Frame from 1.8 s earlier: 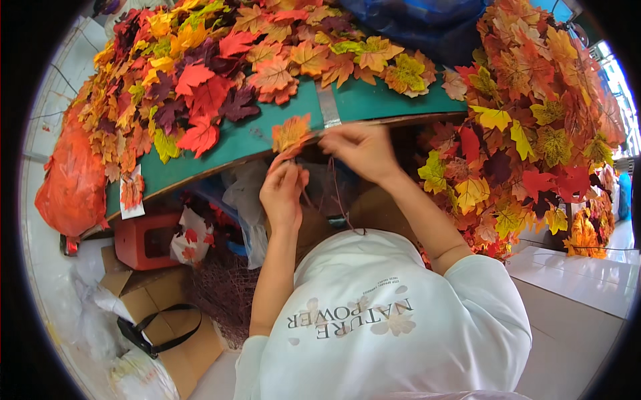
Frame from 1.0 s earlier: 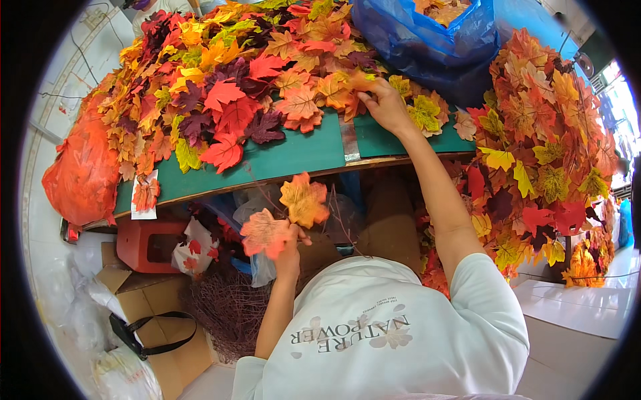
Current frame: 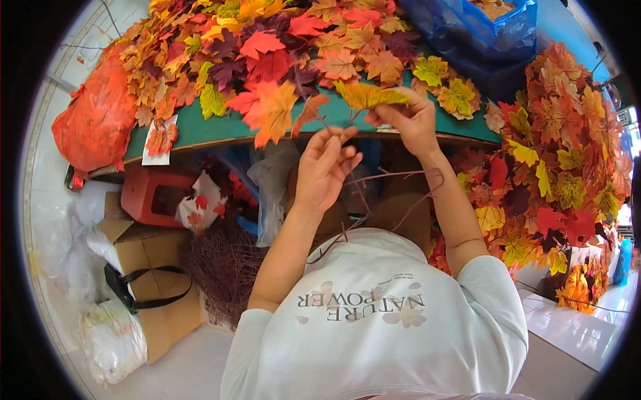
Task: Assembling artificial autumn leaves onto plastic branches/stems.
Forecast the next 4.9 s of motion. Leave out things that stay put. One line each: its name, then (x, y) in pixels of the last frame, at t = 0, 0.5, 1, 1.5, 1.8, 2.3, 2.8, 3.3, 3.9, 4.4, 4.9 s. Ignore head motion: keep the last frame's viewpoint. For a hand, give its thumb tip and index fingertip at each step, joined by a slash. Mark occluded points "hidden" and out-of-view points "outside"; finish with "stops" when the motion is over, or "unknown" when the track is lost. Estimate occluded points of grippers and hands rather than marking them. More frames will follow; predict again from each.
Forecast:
brown plastic branch with leaves: (330, 138) (345, 142) (348, 145) (348, 146) (347, 146) (347, 145) (347, 147) (346, 147) (348, 148) stops
yellow-green speckled leaf sprig: (369, 97) (372, 129) (375, 127) (374, 130) (376, 130) (374, 128) (374, 130) (377, 134) (374, 129) (374, 136) (373, 138)
left hand: (333, 140)/(340, 131) (353, 145)/(356, 135) (352, 153)/(350, 138) (353, 152)/(348, 139) (352, 152)/(348, 139) (350, 151)/(346, 138) (353, 153)/(347, 139) (348, 152)/(346, 141) (348, 153)/(347, 144) stops
right hand: (381, 104)/(378, 96) (365, 143)/(365, 129) (367, 146)/(365, 137) (365, 149)/(365, 140) (365, 150)/(365, 141) (361, 150)/(362, 143) (365, 150)/(366, 143) (360, 152)/(360, 144) (365, 150)/(364, 143) (361, 153)/(360, 146) (357, 156)/(357, 150)

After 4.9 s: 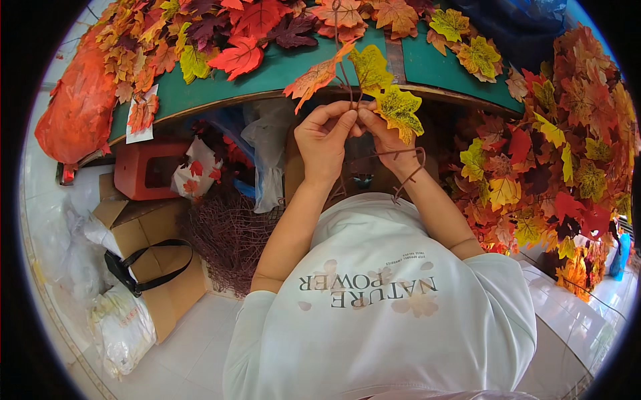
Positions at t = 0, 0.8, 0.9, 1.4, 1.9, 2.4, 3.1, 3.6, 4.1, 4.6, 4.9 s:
brown plastic branch with leaves: (353, 108) (340, 133) (335, 134) (158, 164) (252, 146) (287, 107) (334, 103) (339, 103) (296, 111) (208, 150) (160, 185)
yellow-green speckled leaf sprig: (386, 93) (385, 123) (379, 121) (107, 185) (265, 117) (240, 86) (280, 90) (292, 88) (229, 118) (159, 192) (138, 232)
orange leaf sprig: hidden (396, 15) (396, 15) (396, 15) (389, 16) outside (363, 83) (366, 84) (311, 77) (172, 122) (109, 169)
left hand: (352, 112)/(352, 103) (329, 122)/(332, 114) (326, 120)/(326, 113) (133, 164)/(134, 163) (265, 140)/(265, 138) (297, 113)/(297, 101) unknown
right hand: (365, 112)/(364, 106) (345, 140)/(344, 113) (339, 146)/(341, 116) (381, 175)/(364, 170) outside outside (361, 97)/(365, 89) (359, 101)/(361, 92) (326, 155)/(318, 133) (359, 147)/(355, 142) (407, 135)/(400, 135)

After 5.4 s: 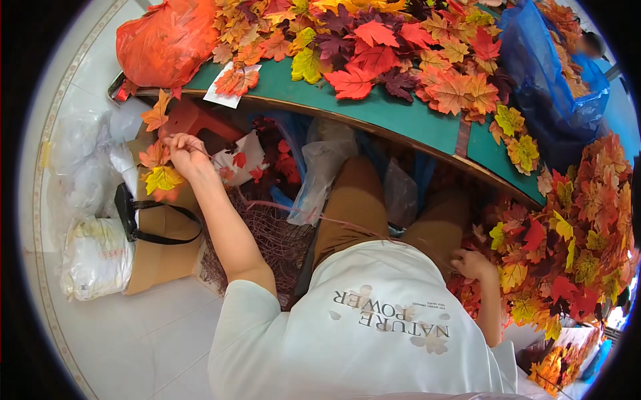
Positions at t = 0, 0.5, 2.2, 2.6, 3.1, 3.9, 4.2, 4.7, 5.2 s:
brown plastic branch with leaves: (190, 155) (375, 152) (412, 159) (423, 164) (426, 170) (423, 169) (415, 172) (406, 152) (322, 157)
yellow-green speckled leaf sprig: (162, 180) (337, 122) (454, 97) (430, 71) (421, 77) (404, 76) (388, 77) (404, 77) (236, 144)
orange leaf sprig: (157, 115) (393, 150) (383, 89) (390, 91) (420, 115) (424, 118) (421, 123) (420, 125) hidden
orange and salmon speckled leaf sprig: (463, 92) (463, 92) (421, 130) (451, 140) (430, 149) (430, 155) (421, 163) (428, 169) (318, 139)
left hand: (168, 137)/(168, 136) (372, 165)/(376, 147) (416, 175)/(419, 165) (421, 171)/(425, 159) (426, 176)/(427, 161) (420, 175)/(419, 165) (415, 179)/(413, 169) (409, 179)/(410, 175) (339, 167)/(331, 156)
right hand: (457, 263)/(457, 255) (445, 91)/(442, 74) (443, 145)/(444, 137) (461, 160)/(463, 156) (439, 169)/(438, 168) (432, 174)/(434, 173) (423, 178)/(426, 175) (420, 179)/(420, 176) (409, 13)/(397, 5)

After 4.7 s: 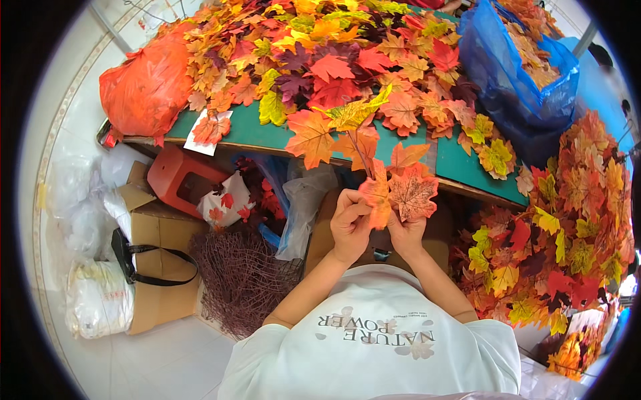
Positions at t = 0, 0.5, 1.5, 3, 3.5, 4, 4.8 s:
brown plastic branch with leaves: (369, 185) (288, 202) (355, 210) (376, 207) (391, 207) (394, 206) (387, 205)
yellow-green speckled leaf sprig: (358, 111) (209, 199) (307, 182) (338, 182) (339, 184) (326, 191) (327, 190)
orange and salmon speckled leaf sprig: (398, 195) (283, 181) (358, 173) (396, 182) hidden hidden hidden
bright yellow leaf sprig: (327, 32) (327, 32) (369, 210) (458, 186) (423, 197) (418, 200) (415, 199)
left hand: (376, 210)/(375, 207) (305, 210)/(296, 200) (369, 204)/(376, 195) (387, 223)/(390, 196) (399, 221)/(395, 190) stops
right hand: (386, 209)/(386, 205) (357, 42)/(345, 36) (404, 210)/(391, 195) (456, 194)/(457, 189) (417, 211)/(418, 205) (413, 211)/(413, 206) (404, 212)/(409, 208)

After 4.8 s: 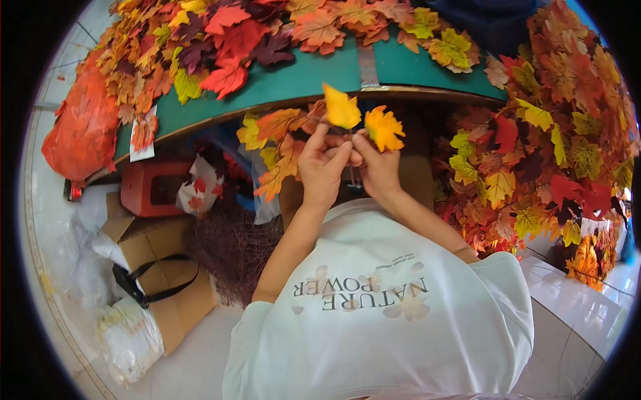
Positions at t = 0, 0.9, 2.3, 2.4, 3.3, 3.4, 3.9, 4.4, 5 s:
bright yellow leaf sprig: (363, 118) (359, 117) (360, 121) (360, 122) (360, 125) (358, 126) (356, 126) stops
left hand: (348, 143)/(335, 117) (347, 143)/(334, 115) (349, 146)/(338, 120) (349, 146)/(338, 120) (346, 146)/(336, 121) (344, 146)/(337, 121) (342, 148)/(335, 125) (343, 148)/(335, 125) (339, 150)/(332, 130)
right hand: (356, 137)/(361, 131) (360, 133)/(360, 130) (364, 133)/(357, 133) (363, 133)/(356, 134) (357, 135)/(352, 134) (356, 139)/(350, 139) (354, 138)/(353, 144) (354, 140)/(349, 140) (350, 142)/(345, 148)

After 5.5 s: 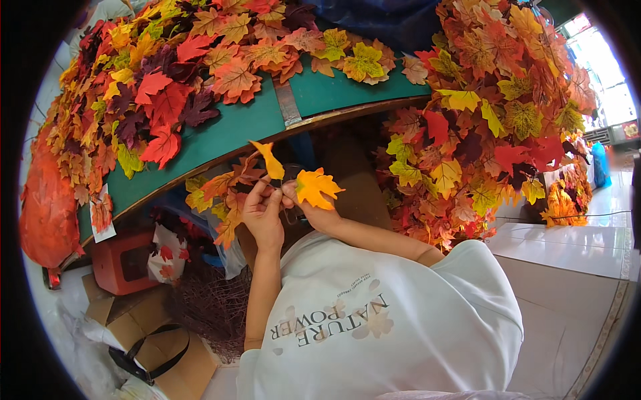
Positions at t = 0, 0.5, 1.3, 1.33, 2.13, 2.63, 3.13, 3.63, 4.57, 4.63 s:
brown plastic branch with leaves: (264, 185) (249, 196) (238, 208) (236, 210) (245, 204) (248, 197) (251, 196) (240, 204) (249, 206) (245, 208)
yellow-green speckled leaf sprig: (200, 196) (184, 203) hidden hidden hidden hidden hidden hidden hidden hidden
bright yellow leaf sprig: (294, 176) (270, 178) (241, 191) (242, 192) (228, 165) (225, 163) (227, 168) (207, 171) (200, 177) (205, 181)
amber leaf sprig: (415, 69) (412, 50) (407, 26) (403, 17) (262, 185) (264, 177) (266, 184) (235, 187) (230, 181) (231, 187)
left hand: (280, 190)/(270, 173) (258, 202)/(263, 195) (248, 211)/(248, 200) (246, 210)/(246, 200) (259, 200)/(250, 191) (264, 195)/(254, 183) (267, 197)/(254, 187) (233, 193)/(224, 187) (256, 215)/(261, 201) (255, 217)/(260, 205)
right hand: (288, 189)/(288, 191) (407, 56)/(409, 54) (419, 33)/(419, 27) (419, 30)/(420, 24) (274, 190)/(265, 179) (269, 178)/(268, 170) (271, 185)/(270, 179) (274, 206)/(268, 200) (277, 210)/(252, 183) (275, 219)/(253, 192)

